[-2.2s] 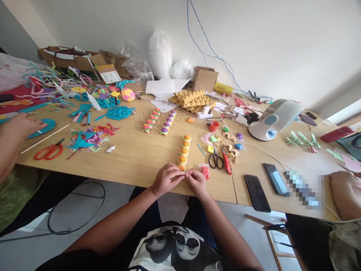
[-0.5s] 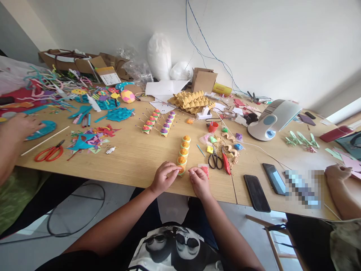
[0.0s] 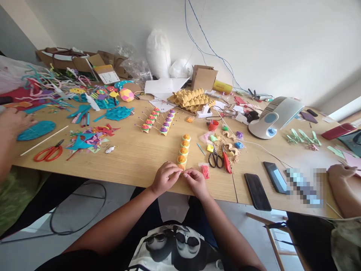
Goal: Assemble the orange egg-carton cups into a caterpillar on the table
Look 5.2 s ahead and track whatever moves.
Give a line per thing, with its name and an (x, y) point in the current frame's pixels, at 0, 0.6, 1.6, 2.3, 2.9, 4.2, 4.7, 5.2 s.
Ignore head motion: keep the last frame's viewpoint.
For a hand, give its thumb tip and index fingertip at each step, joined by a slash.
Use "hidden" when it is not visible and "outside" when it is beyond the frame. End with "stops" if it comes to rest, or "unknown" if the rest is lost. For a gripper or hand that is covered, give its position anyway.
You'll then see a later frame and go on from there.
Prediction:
left hand: (179, 172)/(183, 171) (182, 175)/(187, 171) (179, 171)/(181, 170) (177, 168)/(176, 168) (177, 167)/(176, 168) (174, 166)/(175, 170) (180, 169)/(180, 169) (176, 166)/(178, 167)

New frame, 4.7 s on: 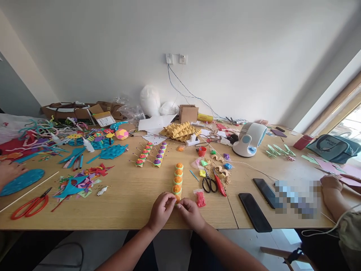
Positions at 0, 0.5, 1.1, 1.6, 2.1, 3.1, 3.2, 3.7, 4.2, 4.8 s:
left hand: (175, 200)/(175, 200) (171, 197)/(173, 198) (170, 200)/(171, 200) stops
right hand: (178, 204)/(179, 210) (186, 199)/(187, 210) (181, 202)/(180, 202) (181, 201)/(182, 203) (179, 203)/(182, 205) (180, 198)/(178, 199) (180, 198)/(179, 199) (180, 200)/(180, 201) (181, 195)/(178, 196) (180, 195)/(177, 197)

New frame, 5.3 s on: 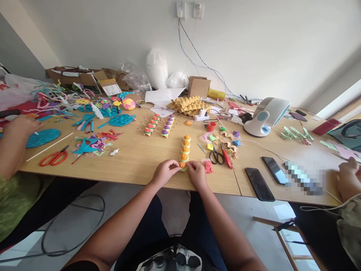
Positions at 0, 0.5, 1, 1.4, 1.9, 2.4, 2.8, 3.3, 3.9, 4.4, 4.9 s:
orange-topped egg-carton caterpillar strip: (184, 152) (184, 152) (184, 152) (184, 152) (184, 152) (184, 152) (184, 152) (184, 152) (184, 152) (188, 142) (189, 142)
left hand: (180, 168)/(178, 168) (179, 167)/(178, 167) (178, 166)/(178, 164) (179, 167)/(178, 163) (181, 168)/(180, 163) (180, 169)/(181, 163) (180, 169)/(181, 163) (181, 172)/(182, 161) (181, 169)/(181, 159) (184, 156)/(184, 148) (183, 151)/(182, 148)
right hand: (188, 163)/(185, 164) (187, 163)/(185, 164) (189, 163)/(187, 165) (186, 165)/(187, 169) (182, 167)/(186, 171) (182, 167)/(186, 171) (184, 165)/(188, 170) (183, 170)/(184, 160) (208, 144)/(207, 140) (201, 148)/(202, 147) (202, 148)/(204, 149)

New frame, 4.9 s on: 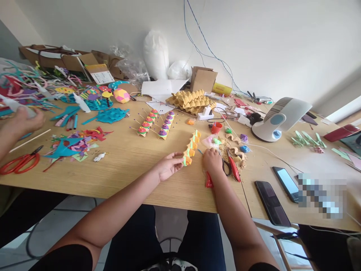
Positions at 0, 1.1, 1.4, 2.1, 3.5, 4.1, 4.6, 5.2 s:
right hand: (206, 154)/(207, 154) (205, 145)/(205, 146) (204, 144)/(202, 149) (197, 149)/(198, 152) (196, 150)/(196, 153) stops

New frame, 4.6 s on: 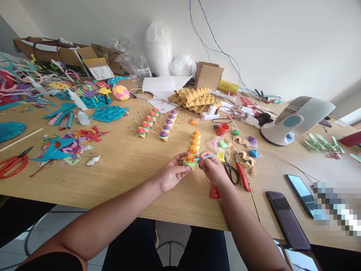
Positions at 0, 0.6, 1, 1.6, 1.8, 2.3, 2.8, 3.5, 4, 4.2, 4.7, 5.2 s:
left hand: (189, 168)/(189, 154) (189, 168)/(189, 154) (189, 168)/(188, 154) (189, 168)/(189, 154) (189, 168)/(189, 155) (189, 168)/(189, 154) (189, 168)/(189, 155) (191, 168)/(190, 155) (188, 161)/(188, 155) (188, 161)/(188, 155) (186, 160)/(188, 154) (189, 164)/(190, 154)
right hand: (201, 155)/(201, 159) (199, 156)/(199, 160) (198, 158)/(199, 160) (198, 158)/(200, 160) (197, 158)/(199, 160) (197, 157)/(198, 159) (201, 156)/(203, 159) (194, 161)/(198, 162) (198, 157)/(200, 161) (198, 157)/(200, 161) (197, 157)/(200, 161) (192, 161)/(196, 165)

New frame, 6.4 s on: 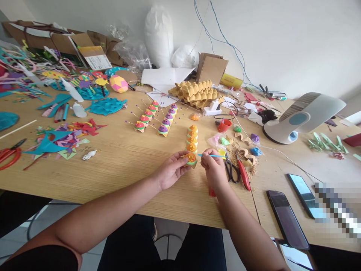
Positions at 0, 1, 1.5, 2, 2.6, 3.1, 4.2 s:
thin blue sculpting tool: (209, 155) (211, 154) (201, 155) (204, 155) (207, 154) (214, 151) (211, 163)
left hand: (189, 158)/(189, 152) (186, 156)/(189, 151) (191, 172)/(192, 156) (187, 173)/(189, 159) (194, 157)/(199, 152) (194, 156)/(195, 155) (194, 162)/(197, 160)
right hand: (203, 153)/(205, 158) (204, 151)/(207, 156) (202, 152)/(205, 156) (204, 152)/(207, 155) (208, 152)/(208, 154) (211, 147)/(207, 148) (197, 159)/(198, 164)

